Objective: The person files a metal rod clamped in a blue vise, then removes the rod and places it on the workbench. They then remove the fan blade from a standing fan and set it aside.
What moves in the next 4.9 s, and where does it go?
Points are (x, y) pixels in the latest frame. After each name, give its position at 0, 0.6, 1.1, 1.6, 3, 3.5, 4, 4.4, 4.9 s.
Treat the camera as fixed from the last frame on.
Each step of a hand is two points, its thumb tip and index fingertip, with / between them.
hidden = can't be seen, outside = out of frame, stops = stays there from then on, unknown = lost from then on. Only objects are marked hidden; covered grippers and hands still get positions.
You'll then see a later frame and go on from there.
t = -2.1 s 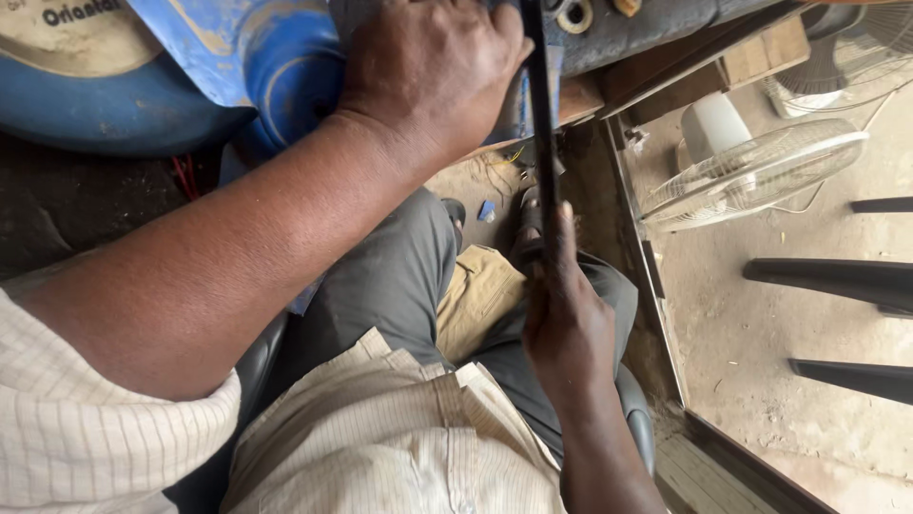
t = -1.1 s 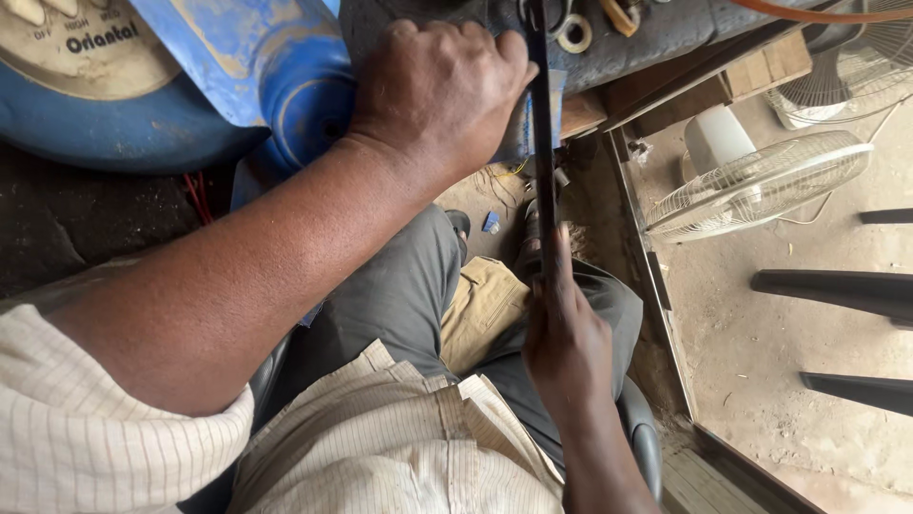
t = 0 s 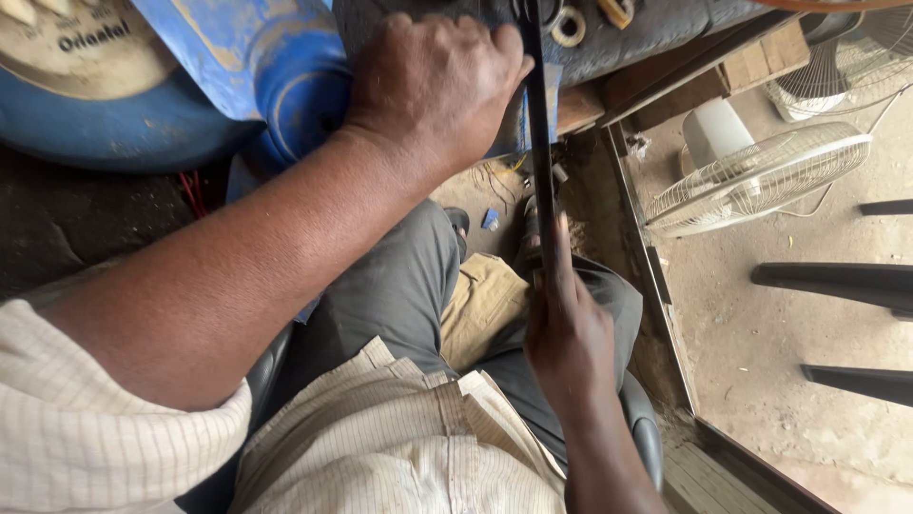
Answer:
hacksaw blade: (541, 136) (542, 149) (541, 148) (536, 117) (562, 144) (535, 173) (509, 201) (490, 222) (467, 216)
blue three-blade fan propeller: (317, 107) (315, 111) (319, 119) (310, 112) (356, 87) (269, 202) (189, 285) (153, 289) (180, 226)
left hand: (529, 69)/(483, 61) (528, 68)/(482, 54) (530, 70)/(485, 52) (523, 65)/(477, 26) (552, 66)/(513, 62) (486, 181)/(439, 179) (471, 221)/(412, 219) (442, 186)/(388, 194) (427, 145)/(379, 150)
right hand: (540, 278)/(573, 208) (538, 290)/(565, 220) (538, 287)/(568, 222) (537, 270)/(567, 201) (575, 292)/(593, 226) unknown

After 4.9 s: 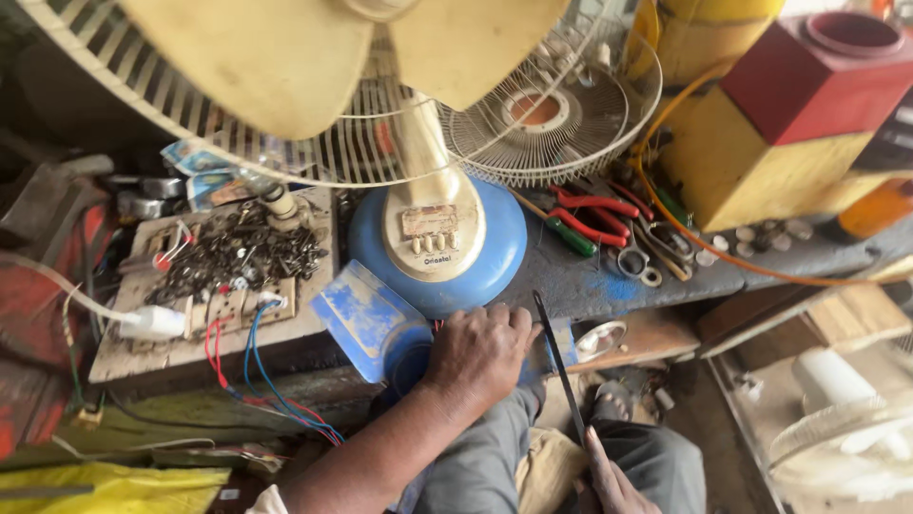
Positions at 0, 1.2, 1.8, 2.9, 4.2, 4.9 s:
hacksaw blade: (562, 374) (561, 360) (558, 351) (532, 292) (527, 291) (539, 326)
left hand: (539, 331)/(513, 332) (535, 340)/(513, 314) (528, 336)/(507, 307) (522, 332)/(501, 304) (502, 317)/(495, 305) (516, 328)/(492, 302)
right hand: (584, 478)/(593, 436) (597, 482)/(599, 416) (592, 477)/(590, 412) (557, 398)/(566, 345) (546, 387)/(556, 337) (561, 421)/(563, 368)

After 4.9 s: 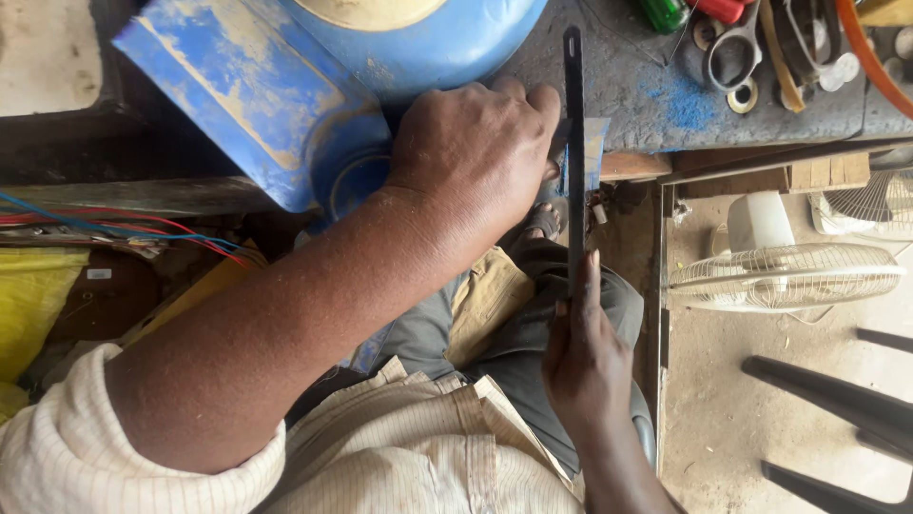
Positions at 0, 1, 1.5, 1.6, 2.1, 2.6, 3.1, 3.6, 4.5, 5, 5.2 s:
hacksaw blade: (576, 171) (562, 134) (561, 116) (565, 148) (556, 113) (562, 98) (561, 101) (566, 123) (566, 188) (567, 119) (575, 106)
small blue plastic offcut: hidden hidden hidden hidden hidden hidden hidden hidden (580, 147) (588, 146) (599, 122)
left hand: (544, 167)/(519, 115) (525, 138)/(517, 118) (521, 137)/(515, 115) (525, 134)/(518, 119) (522, 143)/(515, 127) (530, 142)/(520, 115) (526, 141)/(515, 119) (524, 136)/(511, 114) (527, 138)/(512, 104) (543, 156)/(512, 109) (548, 161)/(516, 103)
right hand: (563, 302)/(601, 242) (570, 276)/(603, 207) (571, 254)/(604, 187) (575, 293)/(606, 228) (564, 260)/(599, 193) (560, 238)/(600, 170) (560, 251)/(599, 181) (563, 281)/(596, 214) (564, 319)/(601, 253) (566, 259)/(603, 187) (583, 239)/(614, 168)

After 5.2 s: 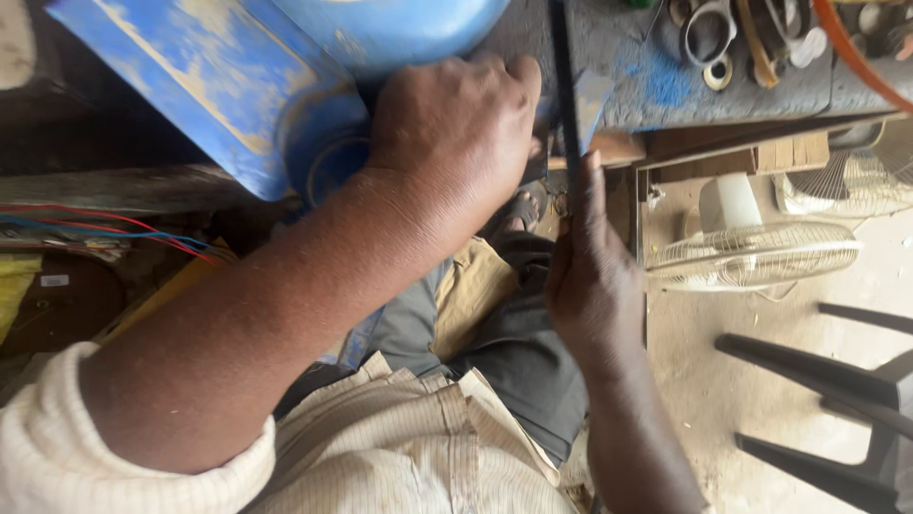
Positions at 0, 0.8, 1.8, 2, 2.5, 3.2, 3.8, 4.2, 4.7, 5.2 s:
hacksaw blade: (565, 86) outside outside stops
blue three-blade fan propeller: (342, 168) (363, 157) (554, 422) (607, 407) (671, 348) (722, 367) (680, 396) outside (766, 489) (700, 399)
wire fan grille with orange centre: hidden outside outside outside outside outside outside outside (665, 397) (671, 389)
small blue plastic offcut: (592, 103) (650, 53) (650, 53) (650, 53) (650, 53) (650, 53) (650, 53) hidden hidden hidden
left hand: (534, 147)/(500, 85) (546, 157)/(517, 114) (635, 177)/(529, 145) (649, 116)/(569, 59) (691, 187)/(647, 167) outside outside (576, 256)/(582, 207) (460, 460)/(470, 354) (471, 465)/(481, 379)
right hand: (570, 227)/(602, 152) (667, 167)/(716, 92) (567, 402)/(691, 371) (527, 438)/(737, 372) (568, 337)/(744, 253) (662, 346)/(782, 315) (710, 364)/(839, 325) (774, 464)/outside (674, 488)/(834, 373) (635, 397)/(730, 325)

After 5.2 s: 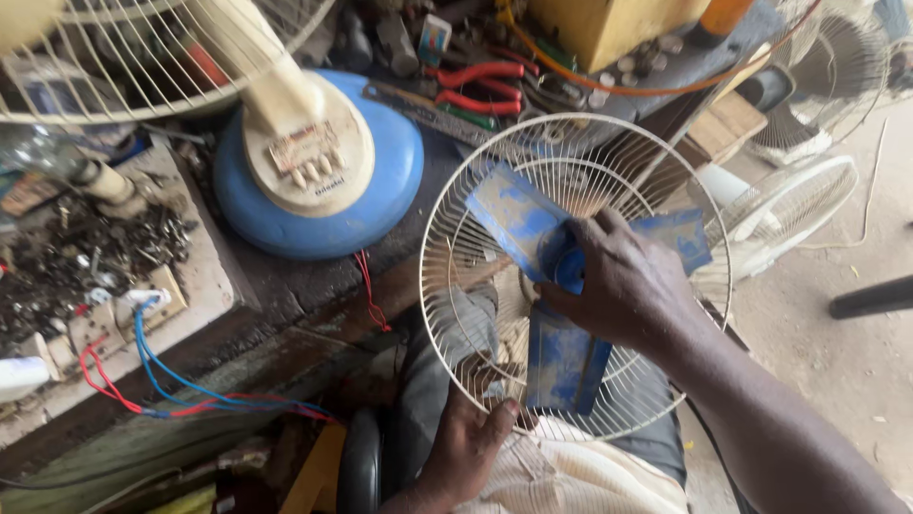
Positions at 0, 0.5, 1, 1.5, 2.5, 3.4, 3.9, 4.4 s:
blue three-blade fan propeller: (582, 271) (573, 268) (564, 266) (560, 265) (820, 281) (641, 264) (474, 8) (405, 39)
wire fan grille with orange centre: (573, 278) (560, 268) (545, 261) (538, 258) (464, 197) outside outside outside
left hand: (510, 404)/(498, 355) (512, 402)/(499, 354) (510, 398)/(493, 351) (507, 400)/(490, 351) (490, 358)/(483, 303) (417, 172)/(414, 171) (450, 253)/(446, 252) (370, 226)/(352, 202)
right hand: (541, 292)/(571, 225) (536, 294)/(567, 225) (529, 289)/(562, 221) (528, 287)/(555, 221) (703, 326)/(767, 267) (619, 273)/(647, 214) (476, 64)/outside (421, 56)/outside

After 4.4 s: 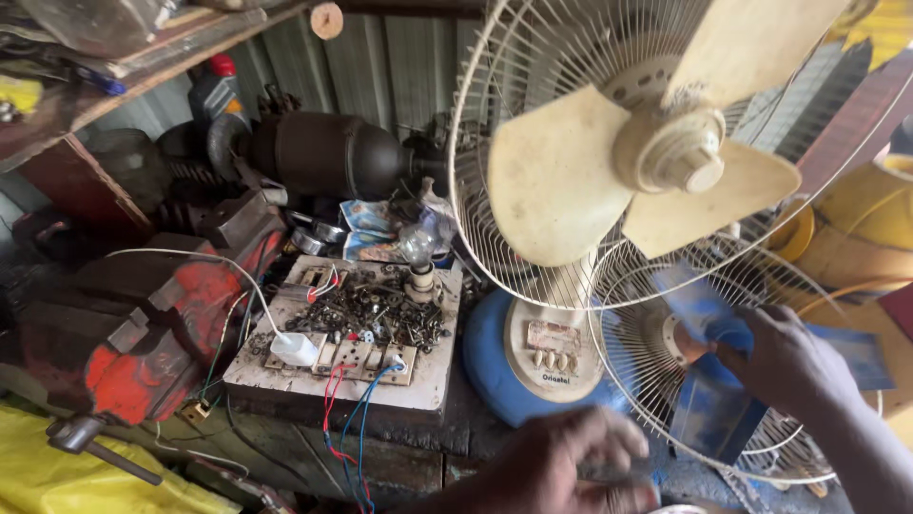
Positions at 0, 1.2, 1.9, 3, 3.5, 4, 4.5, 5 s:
blue three-blade fan propeller: (730, 350) (781, 415) stops
cream fan hub cap nut: (696, 168) (729, 176) (756, 187) (747, 197) (747, 197) (747, 197) (753, 195) (757, 198)
left hand: (648, 501)/(633, 457) (593, 217)/(621, 199) (598, 212)/(620, 180) (603, 219)/(632, 186) (600, 214)/(632, 185) (601, 216)/(634, 185) stops
right hand: (717, 350)/(739, 309) (686, 210)/(755, 181) (702, 194)/(786, 211) (694, 282)/(783, 277) (703, 273)/(803, 249) (694, 289)/(783, 287) (722, 235)/(795, 222) (745, 226)/(797, 193)

